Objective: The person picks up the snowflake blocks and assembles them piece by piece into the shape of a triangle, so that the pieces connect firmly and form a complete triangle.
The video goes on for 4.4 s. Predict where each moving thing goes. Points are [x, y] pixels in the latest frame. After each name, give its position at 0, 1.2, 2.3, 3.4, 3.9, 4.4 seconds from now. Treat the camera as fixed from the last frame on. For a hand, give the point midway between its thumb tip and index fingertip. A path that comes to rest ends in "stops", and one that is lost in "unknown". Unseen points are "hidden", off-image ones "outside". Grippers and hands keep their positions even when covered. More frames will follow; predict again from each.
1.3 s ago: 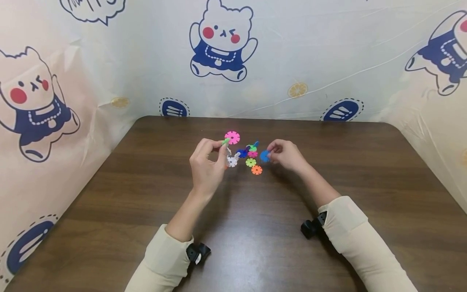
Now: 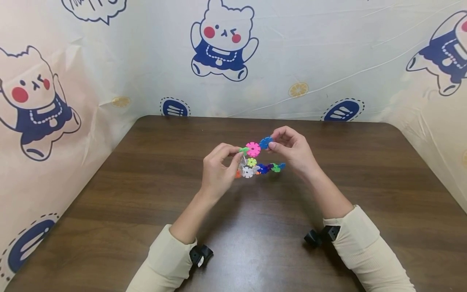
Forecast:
multicolored snowflake block chain: [252, 168] [251, 172] [241, 161] [222, 151] stops
blue snowflake block: [266, 144] [261, 145] [248, 131] [221, 120] stops
left hand: [236, 152] [234, 153] [224, 143] [200, 134] stops
right hand: [263, 141] [257, 145] [255, 148] [248, 167] stops

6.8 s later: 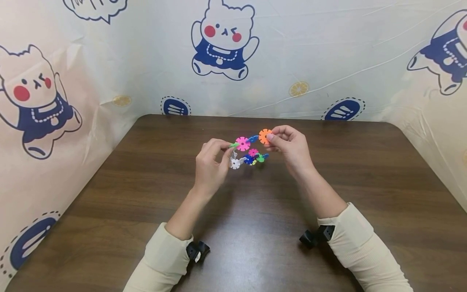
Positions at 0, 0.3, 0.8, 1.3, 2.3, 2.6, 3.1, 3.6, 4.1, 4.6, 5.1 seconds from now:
multicolored snowflake block chain: [242, 158] [242, 157] [243, 157] [244, 159] [244, 158] [245, 157] [248, 160] [244, 163] [223, 154] stops
blue snowflake block: [253, 139] [254, 140] [254, 142] [253, 143] [253, 142] [254, 141] [247, 148] [241, 145] [215, 137] stops
orange snowflake block: [266, 137] [266, 136] [263, 137] [262, 137] [261, 137] [262, 136] [255, 143] [249, 143] [222, 132] stops
left hand: [226, 146] [227, 147] [229, 149] [227, 152] [228, 152] [232, 150] [244, 146] [237, 146] [211, 137] stops
right hand: [262, 134] [262, 134] [260, 135] [258, 136] [257, 136] [260, 136] [253, 141] [250, 139] [250, 138] [248, 147] [247, 151]

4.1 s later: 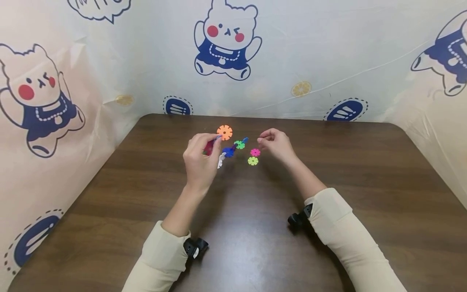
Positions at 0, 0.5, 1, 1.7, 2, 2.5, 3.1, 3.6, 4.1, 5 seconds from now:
multicolored snowflake block chain: [225, 154] [223, 153] [224, 154] [225, 155] [227, 157] [233, 162] [241, 170] [242, 174] [240, 174] [233, 169]
blue snowflake block: [217, 136] [214, 136] [215, 136] [217, 137] [220, 138] [229, 143] hidden hidden hidden hidden
orange snowflake block: [225, 132] [221, 131] [222, 132] [223, 133] [227, 134] [236, 140] [245, 144] [246, 147] [245, 146] [236, 141]
pink snowflake block: [255, 152] [255, 152] [254, 152] [258, 151] [261, 144] [260, 133] [257, 137] [256, 140] [252, 140] [243, 134]
left hand: [214, 136] [210, 135] [211, 136] [212, 138] [216, 139] [225, 145] [233, 149] [234, 150] [233, 150] [224, 145]
right hand: [252, 138] [250, 147] [249, 151] [255, 149] [258, 142] [258, 133] [255, 134] [254, 137] stops

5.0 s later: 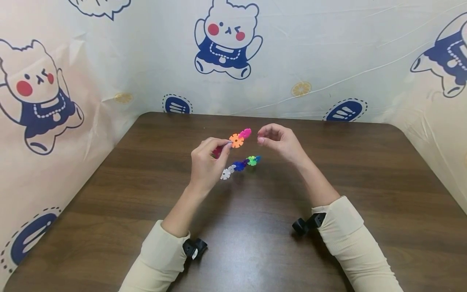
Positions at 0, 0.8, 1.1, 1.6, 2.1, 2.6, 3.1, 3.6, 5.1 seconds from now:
multicolored snowflake block chain: [233, 168] [221, 155] [220, 154] [221, 154] [222, 155] [222, 156] [224, 158] [228, 162] [232, 164]
orange snowflake block: [236, 140] [220, 132] [219, 131] [220, 131] [220, 132] [221, 132] [225, 134] [231, 138] [239, 143]
pink snowflake block: [245, 133] [228, 123] [227, 122] [228, 121] [228, 123] [229, 123] [233, 125] [239, 130] [248, 137]
yellow-green snowflake block: [252, 160] [252, 160] [252, 160] [252, 160] [252, 160] [256, 156] [259, 147] [263, 132] [257, 132]
left hand: [224, 144] [209, 136] [208, 136] [209, 135] [210, 136] [211, 137] [214, 138] [220, 143] [228, 147]
right hand: [252, 137] [249, 148] [247, 151] [246, 158] [247, 160] [251, 154] [256, 144] [260, 131] [254, 129]

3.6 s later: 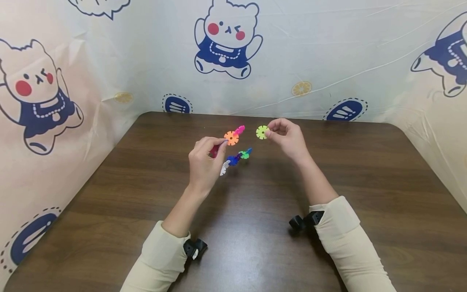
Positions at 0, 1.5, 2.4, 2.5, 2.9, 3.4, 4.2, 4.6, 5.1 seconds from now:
multicolored snowflake block chain: [228, 162] [232, 164] [234, 165] [234, 166] [242, 175] [245, 178] [244, 169] stops
orange snowflake block: [231, 138] [239, 143] [240, 143] [241, 143] [239, 148] [239, 151] [227, 146] [225, 146] hidden
pink snowflake block: [239, 130] [248, 137] [249, 138] [249, 138] [250, 143] [249, 144] hidden hidden hidden
yellow-green snowflake block: [263, 132] [257, 132] [259, 133] [259, 134] [258, 139] [257, 141] [242, 131] [240, 130] [238, 130]
left hand: [220, 142] [228, 147] [229, 146] [229, 145] [241, 144] [247, 145] [233, 135] [231, 135] [228, 135]
right hand: [260, 131] [254, 129] [255, 130] [255, 129] [254, 134] [253, 135] [271, 141] [269, 146] [271, 139]

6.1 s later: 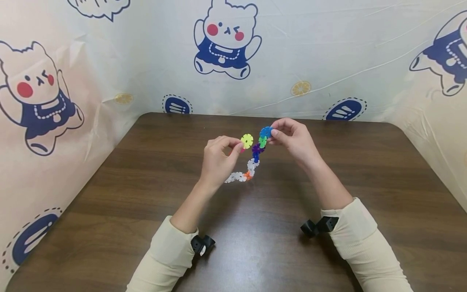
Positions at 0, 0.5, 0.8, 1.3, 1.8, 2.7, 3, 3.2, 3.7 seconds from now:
multicolored snowflake block chain: [250, 165] [251, 168] [251, 170] [250, 172] [250, 172] [251, 161] [252, 160] [258, 158] [267, 157]
blue snowflake block: hidden hidden hidden hidden hidden [235, 162] [236, 161] [242, 158] [253, 153]
orange snowflake block: hidden hidden hidden hidden hidden [236, 155] [238, 153] [244, 149] [256, 146]
pink snowflake block: [242, 150] [244, 153] [245, 154] [247, 157] [248, 158] [241, 146] [242, 143] [247, 139] [260, 138]
yellow-green snowflake block: [247, 141] [251, 145] [253, 147] [252, 149] [253, 149] [243, 135] [244, 133] [252, 129] [264, 130]
left hand: [236, 144] [240, 149] [242, 150] [241, 151] [241, 151] [233, 137] [232, 135] [232, 139] [242, 153]
right hand: [264, 130] [260, 134] [258, 135] [257, 138] [256, 139] [258, 159] [262, 157] [269, 156] [277, 156]

